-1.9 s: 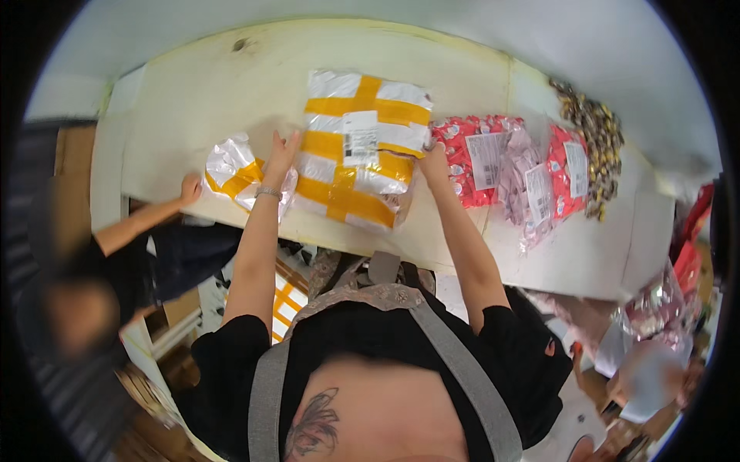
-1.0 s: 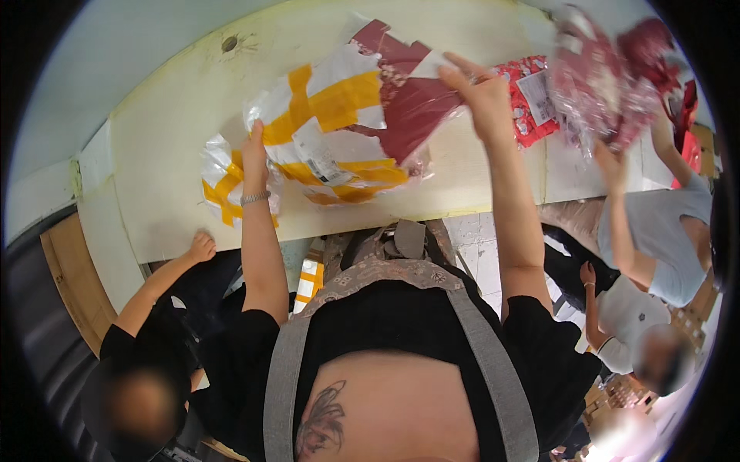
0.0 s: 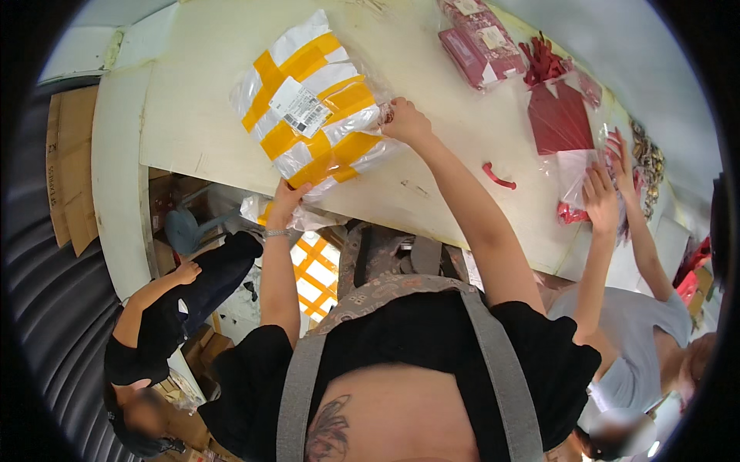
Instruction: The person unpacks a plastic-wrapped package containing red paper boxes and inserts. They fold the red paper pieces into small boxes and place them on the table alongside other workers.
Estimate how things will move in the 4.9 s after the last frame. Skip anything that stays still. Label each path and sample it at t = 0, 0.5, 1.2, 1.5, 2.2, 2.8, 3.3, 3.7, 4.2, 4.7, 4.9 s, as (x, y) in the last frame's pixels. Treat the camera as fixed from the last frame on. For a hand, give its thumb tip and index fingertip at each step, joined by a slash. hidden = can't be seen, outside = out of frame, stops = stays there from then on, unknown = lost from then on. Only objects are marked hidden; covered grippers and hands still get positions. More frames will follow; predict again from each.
white mailer bag with yellow tape stripes: (310, 113) (314, 117) (218, 120) (192, 134) (147, 52) (263, 81) (269, 150) (282, 225) (309, 325) (255, 148) (234, 145)
white mailer bag with yellow tape cross: (266, 213) (266, 213) (266, 213) (266, 213) (257, 132) (391, 255) (394, 377) (350, 338) (401, 339) (278, 70) (222, 77)
clear pack of red patterned box blanks: (384, 115) (390, 163) (392, 101) (455, 41) (379, 26) stops
left hand: (311, 185)/(302, 174) (301, 197)/(295, 190) (172, 160)/(182, 153) (149, 167)/(163, 157) (121, 100)/(136, 77) (240, 114)/(237, 103) (282, 340)/(323, 337) (359, 349)/(408, 328) (364, 269)/(394, 240) (229, 100)/(220, 82) (241, 98)/(229, 56)
right hand: (378, 127)/(390, 116) (379, 179)/(399, 153) (439, 153)/(427, 143) (421, 113)/(410, 105) (328, 148)/(328, 131) (412, 263)/(410, 261) (317, 258)/(328, 241) (338, 287)/(349, 262) (377, 310)/(399, 306) (290, 140)/(310, 136) (268, 130)/(271, 120)

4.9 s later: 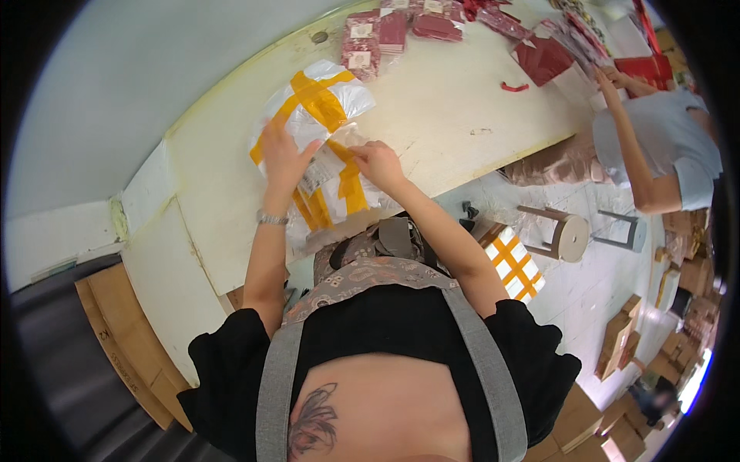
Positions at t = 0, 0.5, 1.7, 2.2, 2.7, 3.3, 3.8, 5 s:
white mailer bag with yellow tape cross: (314, 106) (262, 76) (356, 131) (291, 105) (354, 174) (328, 190) (282, 135) (275, 128)
left hand: (318, 143)/(284, 116) (194, 96)/(208, 88) (319, 133)/(309, 122) (174, 100)/(168, 101) (350, 213)/(338, 183) (300, 176)/(278, 151) (259, 126)/(229, 120) (566, 333)/(589, 330)
right hand: (357, 158)/(353, 151) (338, 105)/(366, 73) (399, 153)/(442, 75) (432, 115)/(452, 64) (381, 160)/(367, 160) (348, 174)/(348, 159) (458, 179)/(458, 169) (479, 191)/(474, 185)

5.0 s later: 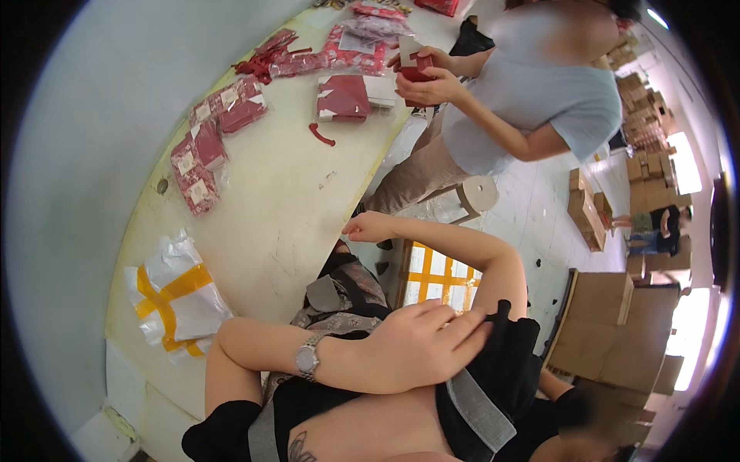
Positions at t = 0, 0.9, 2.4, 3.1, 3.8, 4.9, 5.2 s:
left hand: (458, 342)/(481, 324) (235, 262)/(227, 247) (416, 373)/(411, 354) (229, 280)/(224, 233) (273, 222)/(263, 202) stops
right hand: (350, 238)/(346, 234) (335, 242)/(331, 239) (336, 221)/(331, 225) (335, 219)/(337, 223) (332, 220)/(333, 225) (325, 222)/(326, 228) (326, 223)/(326, 228)

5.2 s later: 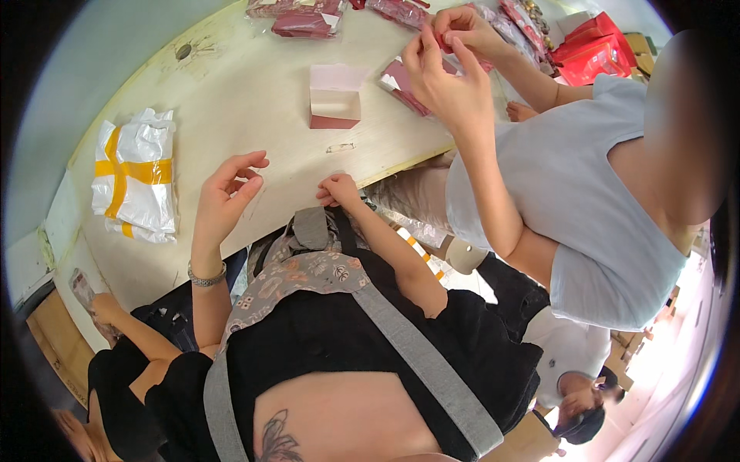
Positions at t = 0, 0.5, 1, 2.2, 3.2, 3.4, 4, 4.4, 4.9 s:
left hand: (258, 182)/(262, 156) (262, 181)/(266, 158) (264, 181)/(267, 157) (262, 176)/(266, 153) (265, 180)/(269, 156) (265, 180)/(269, 157) (270, 179)/(274, 157) (269, 180)/(274, 157) (258, 160)/(254, 133)

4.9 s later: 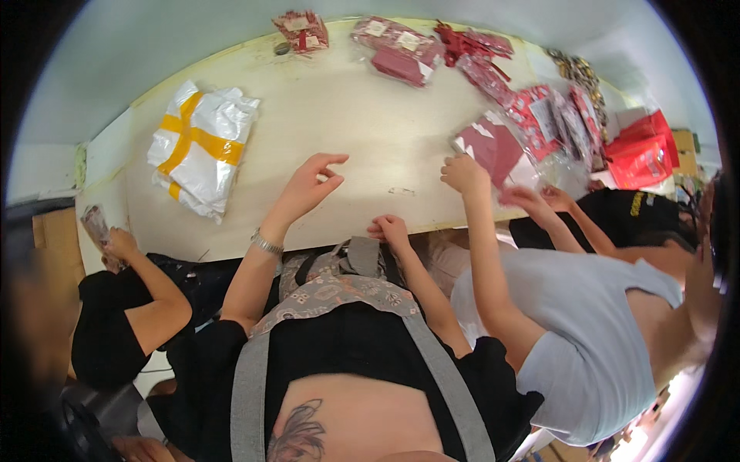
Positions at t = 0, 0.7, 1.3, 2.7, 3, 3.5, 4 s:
wrapped stack of red patterned box blanks: (399, 50) (399, 50) (399, 50) (399, 50) (399, 50) (368, 68) (343, 68)
small red gift box with handle: (302, 32) (295, 33) (307, 77) (267, 96) stops
left hand: (339, 178)/(342, 153) (287, 27)/(288, 24) (267, 88)/(262, 72) (318, 257)/(293, 235) (329, 244)/(307, 217) (352, 203)/(331, 179) (329, 173)/(318, 165)
right hand: (379, 218)/(373, 222) (378, 228)/(373, 233) (432, 215)/(419, 212) (353, 195)/(355, 160) (381, 109)/(395, 88) (390, 90)/(410, 85) (354, 77)/(362, 80)

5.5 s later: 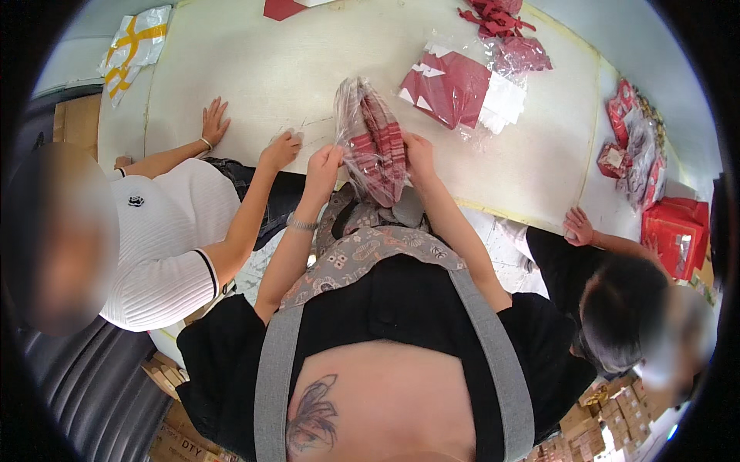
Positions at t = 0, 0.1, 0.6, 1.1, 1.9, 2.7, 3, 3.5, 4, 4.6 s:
wrapped stack of red patterned box blanks: (375, 141) (375, 140) (362, 155) (402, 148) (424, 140) (425, 111) (444, 133) (417, 160) (388, 150) (413, 154)
left hand: (340, 148)/(345, 162) (350, 142)/(352, 155) (356, 106)/(338, 96) (366, 117)/(366, 114) (401, 145)/(390, 127) (405, 166)/(399, 154) (417, 120)/(401, 126) (395, 115)/(381, 132) (340, 133)/(339, 130) (386, 170)/(386, 130)
right hand: (401, 130)/(394, 135) (401, 129)/(399, 128) (378, 109)/(370, 117) (410, 117)/(409, 105) (446, 155)/(440, 153) (439, 97)/(430, 102) (421, 102)/(421, 116) (423, 83)/(418, 96) (455, 168)/(461, 178) (433, 184)/(433, 141)

